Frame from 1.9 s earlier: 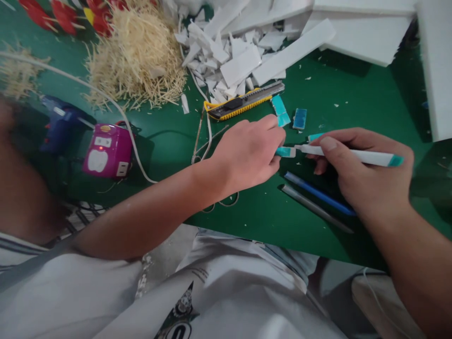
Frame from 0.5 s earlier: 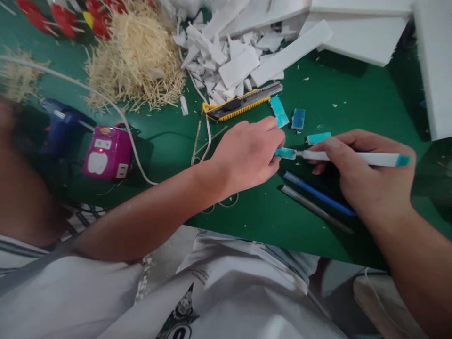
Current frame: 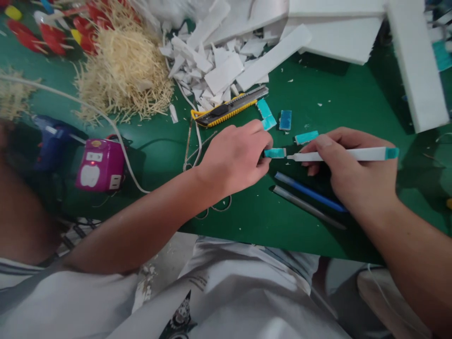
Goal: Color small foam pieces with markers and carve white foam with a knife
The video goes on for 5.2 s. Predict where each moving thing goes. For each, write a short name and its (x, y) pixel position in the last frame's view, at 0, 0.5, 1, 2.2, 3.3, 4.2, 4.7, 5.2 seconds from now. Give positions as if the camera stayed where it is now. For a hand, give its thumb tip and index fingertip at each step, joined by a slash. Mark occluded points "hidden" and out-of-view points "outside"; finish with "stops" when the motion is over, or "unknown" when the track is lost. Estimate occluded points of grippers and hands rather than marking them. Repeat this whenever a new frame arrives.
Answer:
white marker with teal end: (343, 155) (344, 154) (342, 152) (367, 150) (385, 147) hidden (333, 208) (327, 203)
teal marker cap: hidden hidden hidden (243, 144) (278, 148) (311, 157) (295, 192) hidden
left hand: (261, 154)/(263, 152) (262, 154)/(263, 152) (261, 154)/(263, 152) (240, 148)/(235, 146) (273, 152)/(275, 150) (314, 160)/(309, 161) (293, 189)/(296, 189) (286, 201)/(280, 196)
right hand: (309, 136)/(304, 156) (312, 138)/(306, 153) (310, 137)/(305, 152) (325, 134)/(316, 150) (338, 130)/(324, 145) (405, 144)/(347, 159) unknown

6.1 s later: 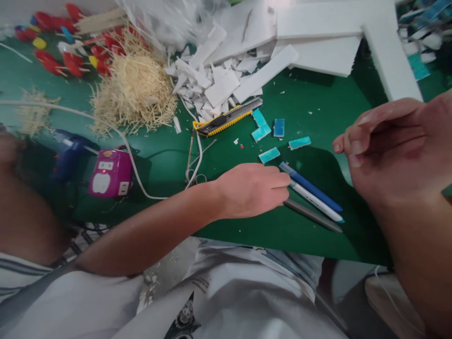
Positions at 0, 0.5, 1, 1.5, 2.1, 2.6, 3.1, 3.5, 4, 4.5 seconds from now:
white marker with teal end: (312, 199) (312, 199) (312, 199) (312, 199) (312, 199) (311, 203) (297, 211) stops
gray marker: (308, 212) (301, 166) (307, 177) (308, 176) (345, 138) (370, 138) (337, 155) (332, 155) (327, 157) (323, 158)
gray marker cap: hidden (276, 161) (291, 172) (294, 170) (256, 141) (237, 127) stops
blue marker: (311, 187) (311, 187) (311, 187) (311, 187) (311, 187) (312, 195) (294, 200) stops
left hand: (285, 193)/(271, 198) (282, 162)/(284, 165) (295, 172)/(291, 174) (290, 163)/(286, 173) (250, 138)/(244, 143) (298, 189)/(294, 188) (266, 164)/(257, 157) (263, 159)/(261, 158) stops
right hand: (435, 81)/(361, 129) (289, 174)/(284, 162) (285, 174)/(305, 183) (288, 170)/(315, 182) (344, 134)/(323, 112) (371, 114)/(338, 135) (295, 147)/(303, 147) (292, 142)/(302, 154) (292, 143)/(298, 155) (291, 146)/(297, 155)

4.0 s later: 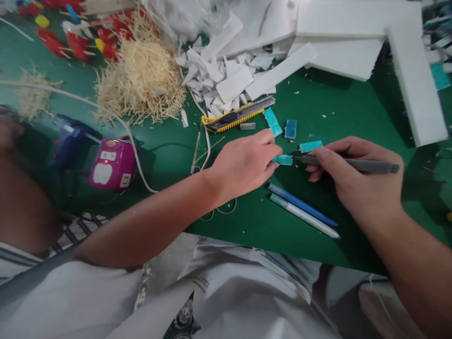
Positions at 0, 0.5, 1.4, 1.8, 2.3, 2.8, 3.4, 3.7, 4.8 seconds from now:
gray marker: (347, 164) (343, 165) (342, 164) (340, 165) (343, 170) (347, 167) (339, 165) (339, 167) (343, 173)
right hand: (307, 147)/(312, 159) (306, 149)/(311, 160) (305, 151)/(310, 158) (302, 152)/(309, 159) (303, 157)/(309, 167) (308, 151)/(310, 161) (302, 150)/(307, 159) (302, 152)/(308, 162) (302, 156)/(307, 167)

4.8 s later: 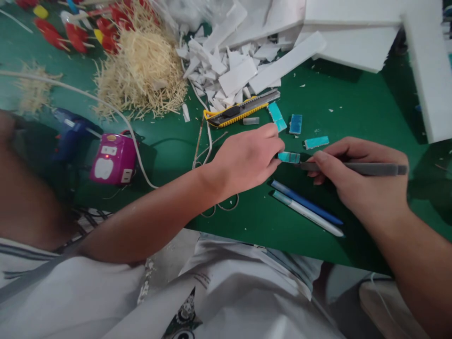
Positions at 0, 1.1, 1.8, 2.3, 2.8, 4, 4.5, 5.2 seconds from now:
gray marker: (352, 169) (342, 161) (352, 162) (342, 164) (357, 162) (360, 133) (353, 132) (381, 129)
teal foam piece: (289, 157) (290, 158) (291, 158) (290, 158) (291, 158) (293, 158) (295, 162) (297, 138)
teal foam piece: (316, 142) (316, 142) (316, 142) (316, 142) (316, 142) (316, 142) (321, 137) (330, 133)
dark blue foam piece: (296, 123) (296, 123) (296, 123) (296, 123) (296, 123) (296, 123) (301, 125) (307, 126)
left hand: (275, 156)/(273, 156) (274, 156)/(275, 155) (274, 156)/(273, 155) (274, 155)/(275, 155) (274, 156)/(274, 156) (276, 158)/(275, 157) (277, 162)/(278, 158) (269, 136)/(271, 127)
right hand: (308, 152)/(314, 163) (305, 147)/(309, 156) (309, 143)/(314, 154) (303, 151)/(307, 160) (316, 146)/(317, 156) (324, 145)/(326, 122) (322, 143)/(323, 122) (336, 140)/(339, 110)

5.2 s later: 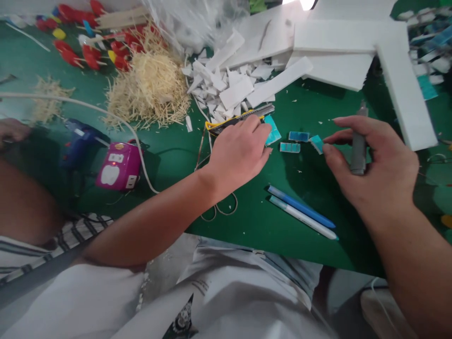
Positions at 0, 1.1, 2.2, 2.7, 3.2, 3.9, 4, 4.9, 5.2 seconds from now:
gray marker: (359, 141) (347, 169) (338, 168) (343, 169) (341, 172) (340, 170) (339, 170) stops
teal foam piece: (273, 137) (283, 165) stops
left hand: (264, 146)/(266, 138) (271, 166)/(270, 163) stops
right hand: (323, 150)/(324, 124) (305, 154)/(309, 165) (307, 153)/(305, 165) (311, 153)/(307, 164) (306, 156)/(304, 168) (307, 155)/(304, 166) (307, 155)/(304, 165) (299, 152)/(302, 164) (302, 154)/(302, 164)

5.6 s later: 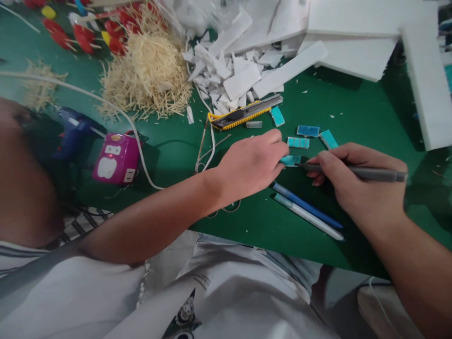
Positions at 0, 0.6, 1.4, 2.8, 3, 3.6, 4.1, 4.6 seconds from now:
gray marker: (352, 171) (350, 169) (350, 166) (348, 169) (348, 170) (352, 172) (345, 167) (342, 167)

